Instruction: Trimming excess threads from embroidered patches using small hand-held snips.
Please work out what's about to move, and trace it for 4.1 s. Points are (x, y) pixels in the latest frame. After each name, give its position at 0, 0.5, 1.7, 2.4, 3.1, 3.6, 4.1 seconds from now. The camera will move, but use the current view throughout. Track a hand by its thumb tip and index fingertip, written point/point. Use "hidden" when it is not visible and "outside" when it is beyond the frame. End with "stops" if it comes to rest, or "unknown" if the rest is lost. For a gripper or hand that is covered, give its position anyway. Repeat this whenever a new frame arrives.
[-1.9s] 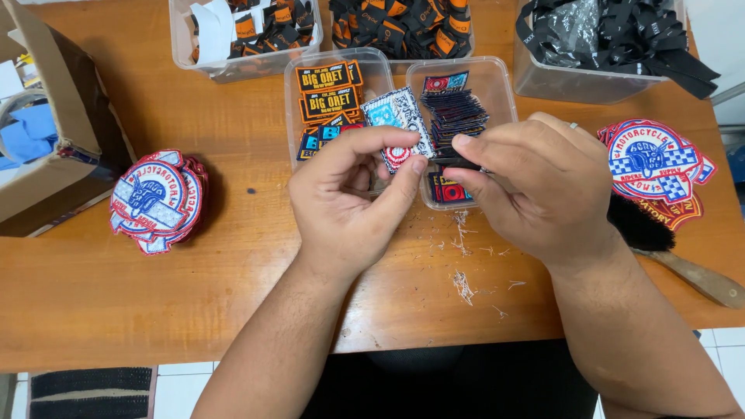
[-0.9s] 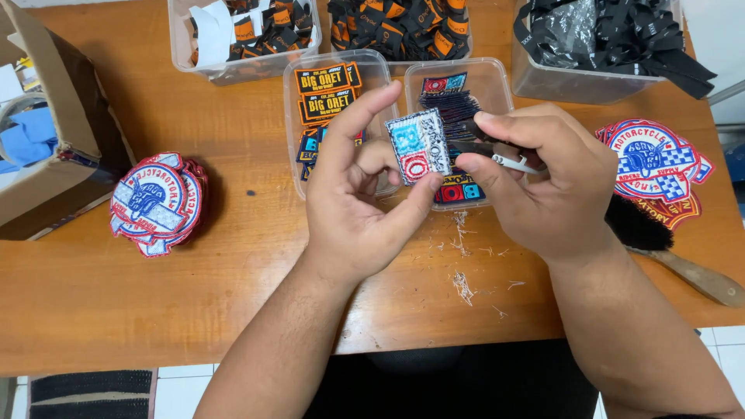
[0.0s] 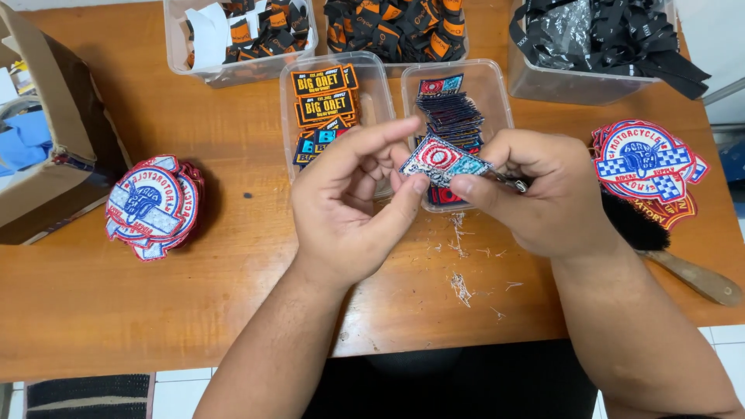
navy, red and cyan embroidered patch: (443, 162) (399, 154) (380, 154) (380, 154) (385, 156) (386, 157) (400, 155)
small black thread snips: (508, 179) (475, 159) (451, 183) (469, 173) (451, 187) (450, 186) (487, 164)
left hand: (425, 177)/(413, 122) (404, 164)/(406, 155) (412, 179)/(385, 142) (411, 178)/(386, 140) (416, 187)/(383, 127) (415, 184)/(385, 123) (426, 194)/(409, 144)
right hand: (457, 181)/(491, 194) (467, 172)/(444, 158) (447, 194)/(437, 170) (465, 186)/(453, 162) (447, 202)/(443, 176) (446, 201)/(441, 176) (471, 173)/(456, 143)

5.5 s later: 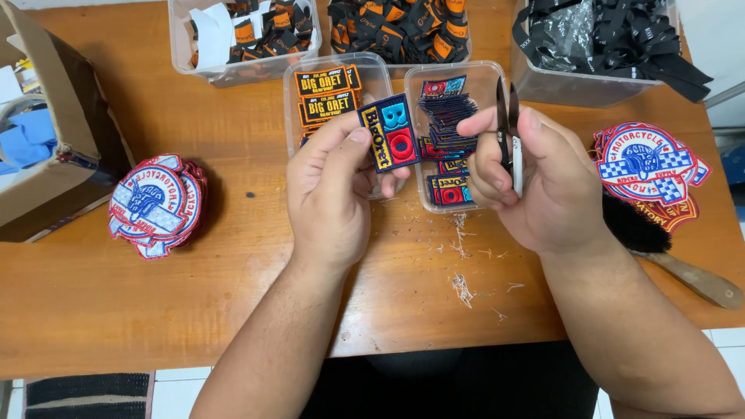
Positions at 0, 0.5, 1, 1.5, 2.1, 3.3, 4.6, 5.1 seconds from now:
navy, red and cyan embroidered patch: (390, 133) (385, 130) (383, 149) (382, 152) (385, 156) (390, 155) (405, 138) (393, 138)
small black thread snips: (510, 137) (485, 123) (473, 154) (470, 162) (468, 164) (465, 164) (453, 173) (448, 173)
left hand: (364, 132)/(387, 133) (390, 140)/(385, 132) (406, 152)/(385, 139) (408, 154)/(384, 141) (411, 155)/(390, 146) (414, 158)/(390, 145) (389, 150)/(385, 108) (408, 167)/(409, 141)
right hand: (523, 117)/(466, 125) (496, 139)/(469, 115) (453, 159)/(458, 126) (449, 166)/(453, 130) (445, 168)/(452, 133) (448, 170)/(454, 142) (450, 185)/(448, 154) (449, 184)/(448, 158)

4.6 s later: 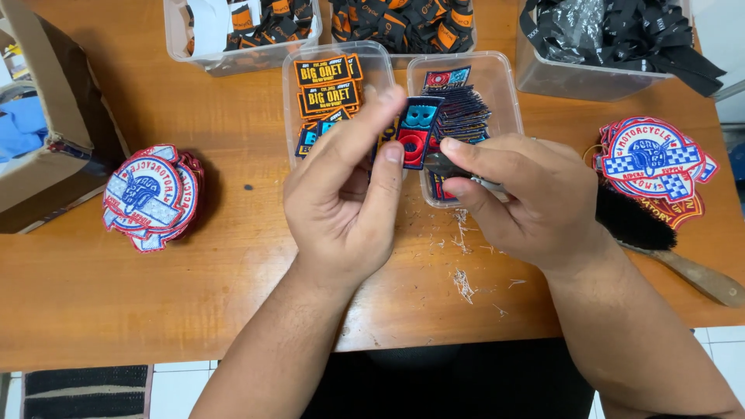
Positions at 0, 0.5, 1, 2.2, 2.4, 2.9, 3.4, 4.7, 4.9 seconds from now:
navy, red and cyan embroidered patch: (410, 133) (397, 132) (401, 134) (406, 134) (410, 134) (304, 89) (328, 143) (322, 140) (322, 140)
small black thread snips: (459, 170) (453, 170) (450, 170) (450, 167) (456, 159) (445, 157) (478, 157) (473, 163) (467, 168)
left hand: (394, 145)/(389, 102) (413, 163)/(414, 137) (412, 166)/(417, 134) (413, 166)/(408, 131) (417, 169)/(403, 126) (300, 104)/(299, 84) (311, 120)/(302, 125) (405, 140)/(405, 138) (411, 143)/(414, 141)
right hand: (455, 182)/(453, 150) (454, 181)/(454, 154) (455, 179)/(451, 155) (456, 174)/(450, 155) (465, 171)/(462, 148) (457, 163)/(441, 146) (461, 152)/(446, 137) (461, 180)/(458, 152) (462, 184)/(448, 154)

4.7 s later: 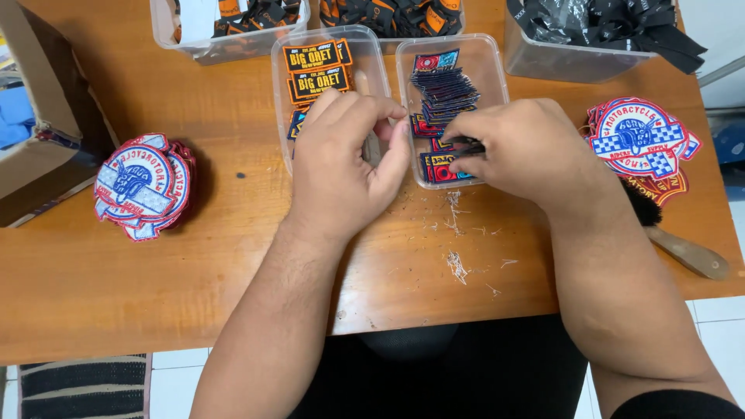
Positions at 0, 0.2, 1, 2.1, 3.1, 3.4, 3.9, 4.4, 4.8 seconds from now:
navy, red and cyan embroidered patch: (446, 169) (446, 169) (455, 130) (411, 142) (405, 142) (407, 144) (387, 131) (385, 135) (393, 140)
small black thread snips: (468, 148) (463, 153) (524, 115) (541, 141) (504, 154) (508, 159) (477, 130) (460, 145) (457, 152)
left hand: (402, 121)/(402, 119) (408, 124)/(411, 122) (432, 136)/(428, 112) (415, 146)/(412, 152) (406, 134)/(408, 134) (410, 135)/(407, 141) (390, 128)/(396, 117) (405, 130)/(415, 123) (416, 134)/(425, 131)
right hand: (457, 165)/(453, 136) (458, 169)/(444, 139) (462, 117)/(477, 104) (473, 136)/(470, 116) (434, 167)/(440, 135) (438, 158)/(447, 156) (480, 132)/(448, 112) (445, 151)/(432, 125) (445, 163)/(439, 156)

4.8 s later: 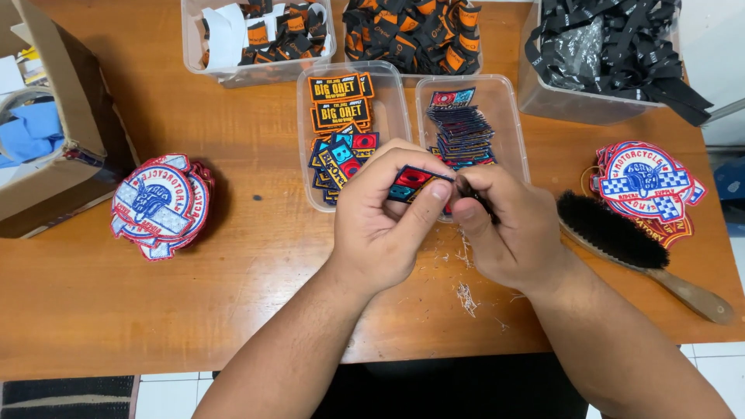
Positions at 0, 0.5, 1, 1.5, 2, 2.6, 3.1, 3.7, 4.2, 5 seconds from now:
navy, red and cyan embroidered patch: (419, 186) (422, 190) (423, 190) (420, 192) (426, 203) (427, 209) (425, 217) (415, 234) (415, 238) (544, 196)
small black thread snips: (475, 194) (474, 198) (479, 197) (475, 204) (477, 220) (476, 226) (488, 221) (463, 244) (462, 242) (600, 205)
left hand: (441, 181)/(448, 177) (444, 188)/(451, 181) (445, 187)/(452, 183) (447, 196)/(450, 190) (450, 211)/(453, 206) (451, 221)/(450, 211) (447, 228)/(444, 220) (428, 235)/(435, 236) (441, 237)/(434, 242) (550, 197)/(567, 177)
right hand: (463, 206)/(455, 195) (464, 207)/(458, 200) (468, 204)/(458, 199) (474, 214)/(459, 207) (476, 230)/(457, 228) (473, 233)/(465, 236) (484, 230)/(463, 228) (460, 260)/(453, 251) (456, 257)/(451, 251) (568, 205)/(572, 201)

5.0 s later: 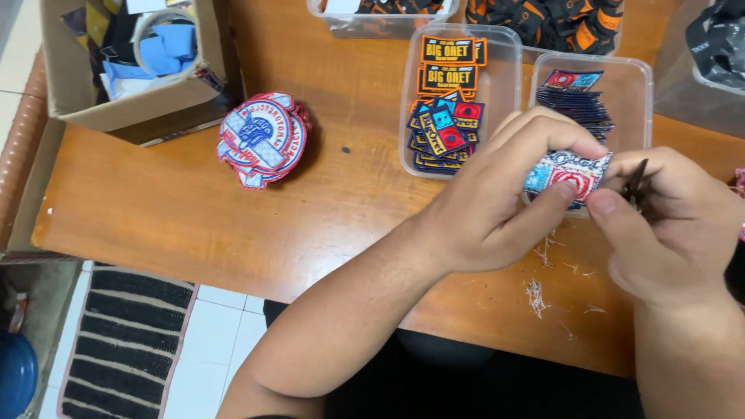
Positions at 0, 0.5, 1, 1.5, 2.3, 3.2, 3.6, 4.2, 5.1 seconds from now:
navy, red and cyan embroidered patch: (568, 177) (457, 151) (447, 157) (450, 162) (452, 166) (450, 165) (452, 165) (456, 169) (455, 170)
small black thread snips: (636, 186) (549, 179) (520, 172) (519, 170) (519, 173) (524, 173) stops
left hand: (575, 179)/(596, 155) (472, 157)/(472, 124) (459, 163)/(462, 139) (467, 169)/(466, 142) (465, 173)/(470, 147) (465, 171)/(472, 146) (466, 171)/(473, 146) (471, 175)/(476, 150) (471, 175)/(478, 154)
right hand: (597, 187)/(602, 182) (523, 187)/(557, 149) (493, 169)/(512, 153) (493, 167)/(515, 150) (487, 174)/(512, 158) (493, 174)/(516, 160) stops

